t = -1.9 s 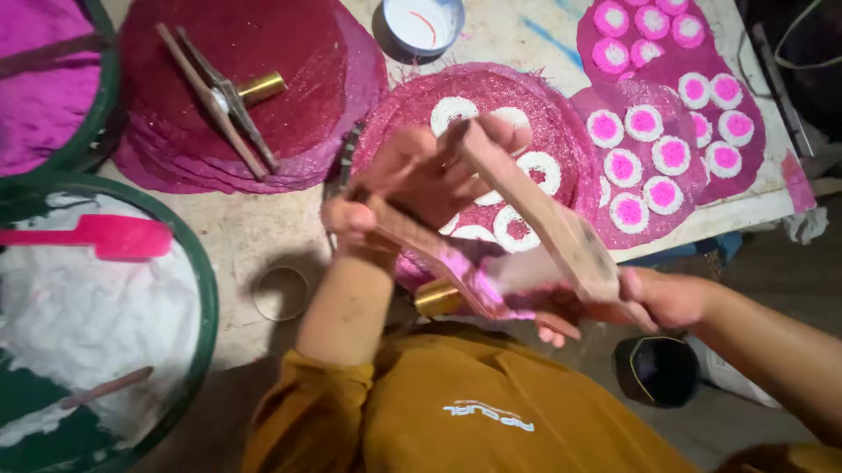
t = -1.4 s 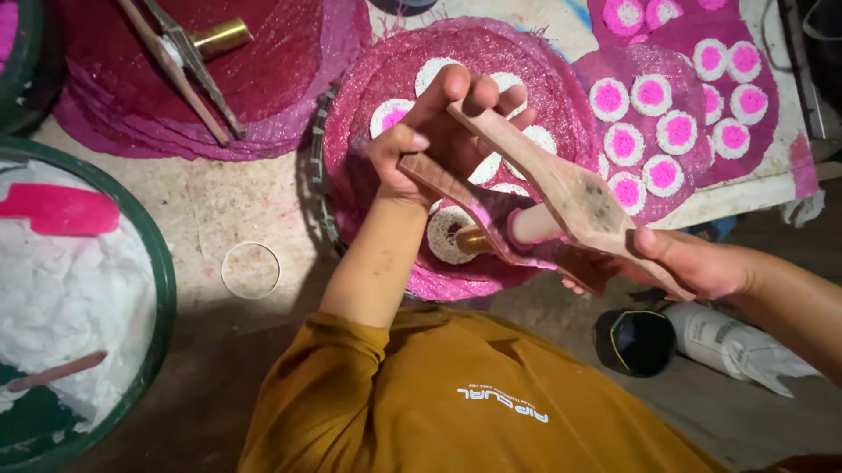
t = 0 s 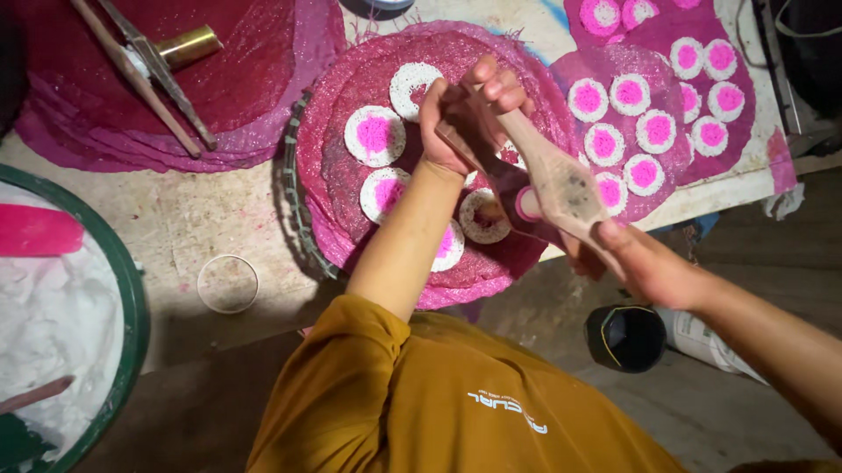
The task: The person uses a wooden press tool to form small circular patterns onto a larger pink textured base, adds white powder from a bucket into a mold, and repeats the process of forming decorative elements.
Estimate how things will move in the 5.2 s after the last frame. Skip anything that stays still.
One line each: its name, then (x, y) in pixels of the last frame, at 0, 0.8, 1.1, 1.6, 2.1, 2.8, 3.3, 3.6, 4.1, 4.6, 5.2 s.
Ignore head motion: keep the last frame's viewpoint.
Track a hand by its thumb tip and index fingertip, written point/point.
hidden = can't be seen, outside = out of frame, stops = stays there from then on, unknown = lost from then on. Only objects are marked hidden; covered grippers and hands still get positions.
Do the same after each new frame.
wooden press with pink dough: (546, 191) (609, 199) (645, 153) (571, 173) (504, 207) (475, 180) (466, 139) (469, 133) (528, 159) (515, 152) (515, 121)
dark red mesh sheet with dough rounds: (428, 164) (428, 164) (445, 165) (427, 182) (415, 180) stops
round tray stacked with pink mesh: (428, 167) (436, 162) (443, 164) (428, 181) (415, 185) stops
left hand: (436, 76)/(476, 78) (337, 223)/(282, 183) (382, 281)/(346, 246) (305, 118)/(317, 78) (338, 143)/(384, 126) (296, 102)/(335, 113) (279, 67)/(315, 65) (296, 56)/(323, 59) (359, 76)/(396, 75) (394, 65)/(414, 73) (398, 30)/(418, 40)
right hand: (604, 225)/(574, 260) (699, 298)/(548, 227) (724, 272)/(571, 223) (651, 263)/(545, 229) (566, 234)/(534, 266) (517, 201)/(508, 235) (497, 162)/(505, 202) (502, 156)/(511, 197) (588, 174)/(562, 211) (566, 182)/(555, 215) (566, 151)/(562, 178)

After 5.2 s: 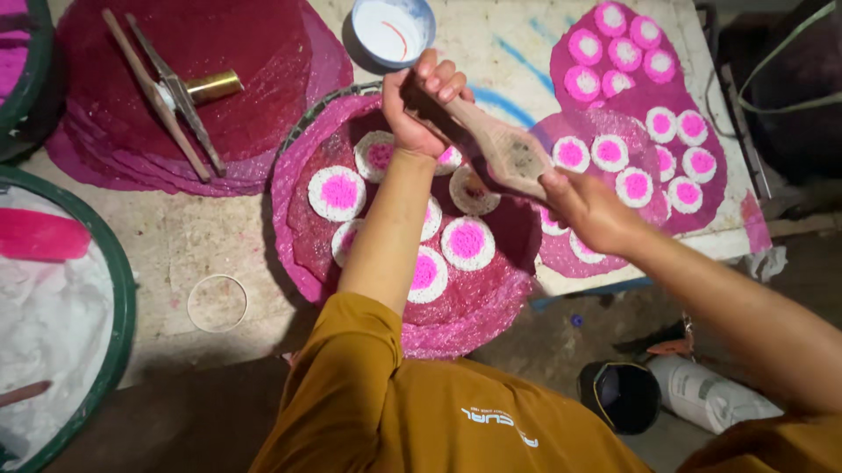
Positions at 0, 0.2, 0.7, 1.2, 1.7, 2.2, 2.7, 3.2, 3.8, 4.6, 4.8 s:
wooden press with pink dough: (503, 155) (520, 150) (381, 53) (257, 57) (231, 32) stops
dark red mesh sheet with dough rounds: (410, 210) (410, 210) (410, 210) (410, 210) (410, 210) (412, 213) (417, 222) (547, 128) (548, 42) (527, 40) (527, 40)
round tray stacked with pink mesh: (405, 219) (405, 219) (405, 219) (405, 219) (405, 219) (405, 219) (405, 219) (405, 219) (405, 219) (415, 193) (416, 198)
left hand: (404, 67)/(421, 76) (416, 62)/(434, 73) (100, 147)/(158, 103) (167, 333)/(181, 323) (262, 270)/(270, 250) (307, 246)/(297, 223) (332, 238)/(325, 232) (486, 72)/(486, 69) (521, 2)/outside (327, 192)/(311, 166) (320, 200)/(301, 175)
right hand: (551, 175)/(547, 202) (567, 165)/(574, 213) (448, 111)/(428, 145) (207, 84)/(248, 80) (505, 173)/(512, 163) (510, 197)/(519, 189) (525, 198)/(534, 198) (702, 76)/(704, 79) (658, 25)/(683, 9) (528, 183)/(510, 182) (521, 185)/(508, 182)

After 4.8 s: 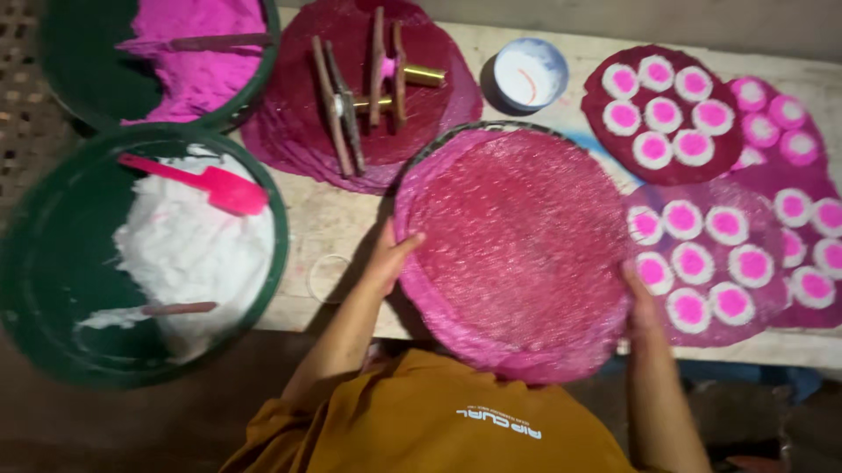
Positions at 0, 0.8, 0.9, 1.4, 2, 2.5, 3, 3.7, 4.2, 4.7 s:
wooden press with white dough: (342, 106) (342, 106) (342, 106) (332, 106) (173, 207) (229, 470) (194, 395) outside (32, 249) (34, 251)
round tray stacked with pink mesh: (513, 250) (179, 288) stops
thin white ring mold: (330, 277) (419, 252) (430, 250) (419, 250) (407, 249) stops
wooden-handled knife with white dough: (147, 311) (147, 311) (147, 311) (147, 311) (147, 311) (147, 311) (147, 311) (128, 302) (133, 286) (123, 347)
left hand: (426, 232)/(413, 206) (385, 241)/(379, 232) (402, 242)/(392, 230) (293, 299)/(293, 282) (93, 302)/(23, 247) outside/(196, 457) outside/(107, 426) outside outside outside
right hand: (629, 261)/(610, 255) (561, 283)/(567, 267) (550, 266)/(552, 251) (311, 172)/(322, 119) (161, 267)/(170, 241) outside (280, 414)/(256, 404) (127, 320)/(115, 301) (96, 303)/(109, 299) (111, 365)/(106, 350)

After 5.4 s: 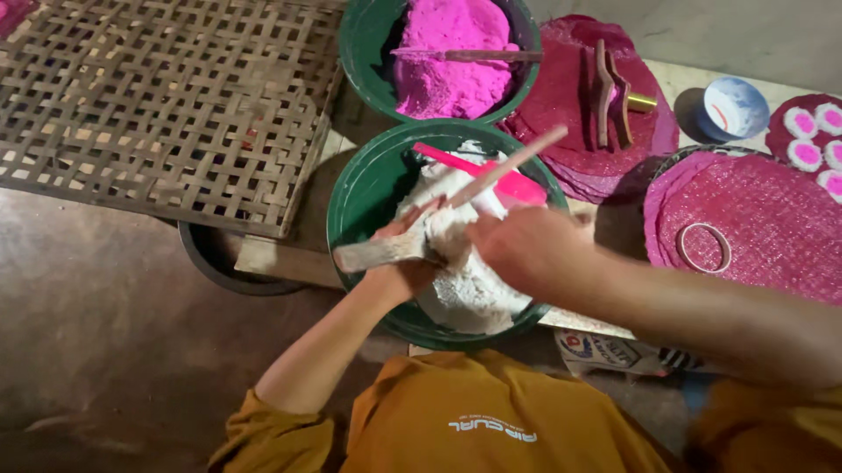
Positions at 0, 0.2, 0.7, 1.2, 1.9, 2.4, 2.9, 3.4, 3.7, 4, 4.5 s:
wooden press with white dough: (428, 230) (425, 243) (412, 237) (406, 242) (393, 188) (381, 152) (708, 302) outside outside outside outside
wooden-handled knife with white dough: (474, 236) (473, 259) (460, 255) (451, 258) (469, 205) (453, 296) (444, 302) stops
left hand: (456, 258)/(448, 204) (449, 264)/(450, 228) (434, 262)/(420, 204) (424, 275)/(405, 200) (413, 215)/(383, 160) (403, 195)/(401, 176) (656, 336)/(655, 299) outside/(828, 336) outside outside (817, 144)/(828, 122)
right hand: (494, 247)/(487, 241) (524, 280)/(499, 262) (511, 272)/(488, 246) (495, 272)/(476, 255) (491, 237)/(485, 215) (501, 294)/(472, 264) outside outside outside outside outside

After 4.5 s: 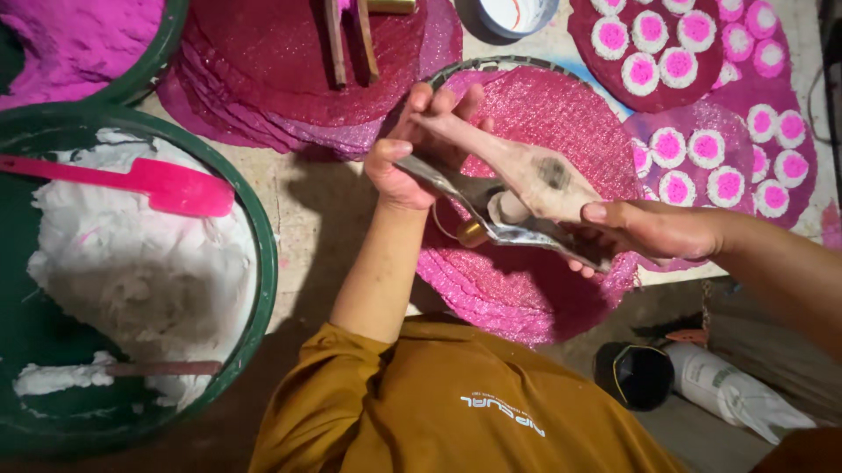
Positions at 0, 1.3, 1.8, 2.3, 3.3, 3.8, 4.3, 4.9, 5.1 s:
wooden press with white dough: (524, 194) (470, 163) (644, 220) (686, 267) (713, 291) (701, 281) (706, 274) (689, 270) (646, 249)
thin white ring mold: (458, 217) (458, 217) (467, 204) (468, 206) (466, 215) (480, 179) (493, 145) (496, 193) (504, 200)
left hand: (405, 146)/(420, 110) (354, 84)/(381, 93) (478, 235)/(465, 150) (458, 193)/(474, 163) (465, 239)/(470, 171) (489, 226)/(468, 134) (417, 165)/(414, 130) (492, 229)/(497, 221) (512, 218)/(514, 172)
right hand: (588, 204)/(560, 252) (522, 190)/(533, 233) (722, 266)/(626, 262) (738, 334)/(633, 289) (749, 365)/(653, 304) (736, 346)/(639, 297) (731, 338)/(623, 308) (724, 332)/(616, 310) (689, 307)/(600, 289)

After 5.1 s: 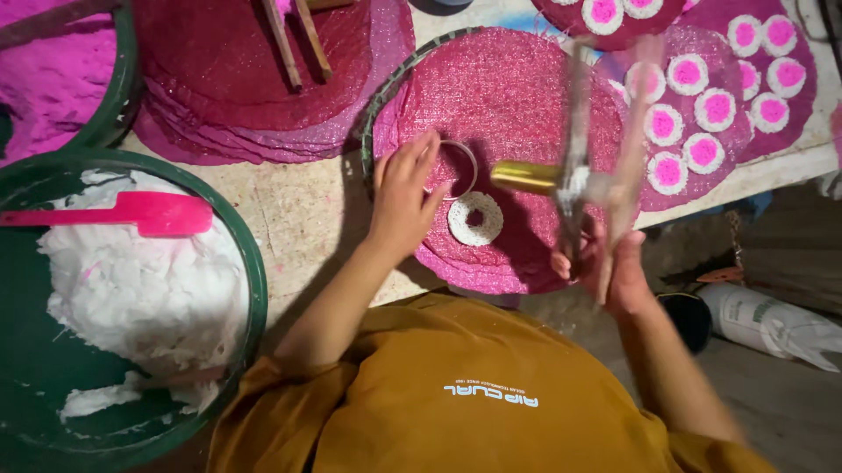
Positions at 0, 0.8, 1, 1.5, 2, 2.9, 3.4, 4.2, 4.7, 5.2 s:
wooden press with white dough: (592, 184) (446, 140) (461, 128) (454, 143) (636, 158) (546, 409) (337, 386) (26, 390) outside outside
thin white ring mold: (449, 168) (430, 166) (430, 166) (430, 166) (433, 174) (450, 110) stops
wooden-handled knife with white dough: (142, 384) (142, 384) (142, 384) (142, 384) (142, 384) (142, 384) (142, 384) (102, 387) (77, 389) (38, 364)
left hand: (453, 183)/(446, 137) (299, 77)/(340, 92) (325, 68)/(356, 85) (328, 65)/(356, 86) (434, 214)/(432, 132) (514, 385)/(546, 346) (286, 434)/(315, 395) (64, 433)/(73, 418) outside outside
right hand: (641, 233)/(560, 235) (482, 150)/(507, 184) (489, 141)/(510, 156) (493, 155)/(514, 181) (687, 205)/(615, 222) (637, 454)/(638, 350) (561, 397)/(558, 359) outside (113, 384)/(110, 373) (58, 357)/(43, 351)

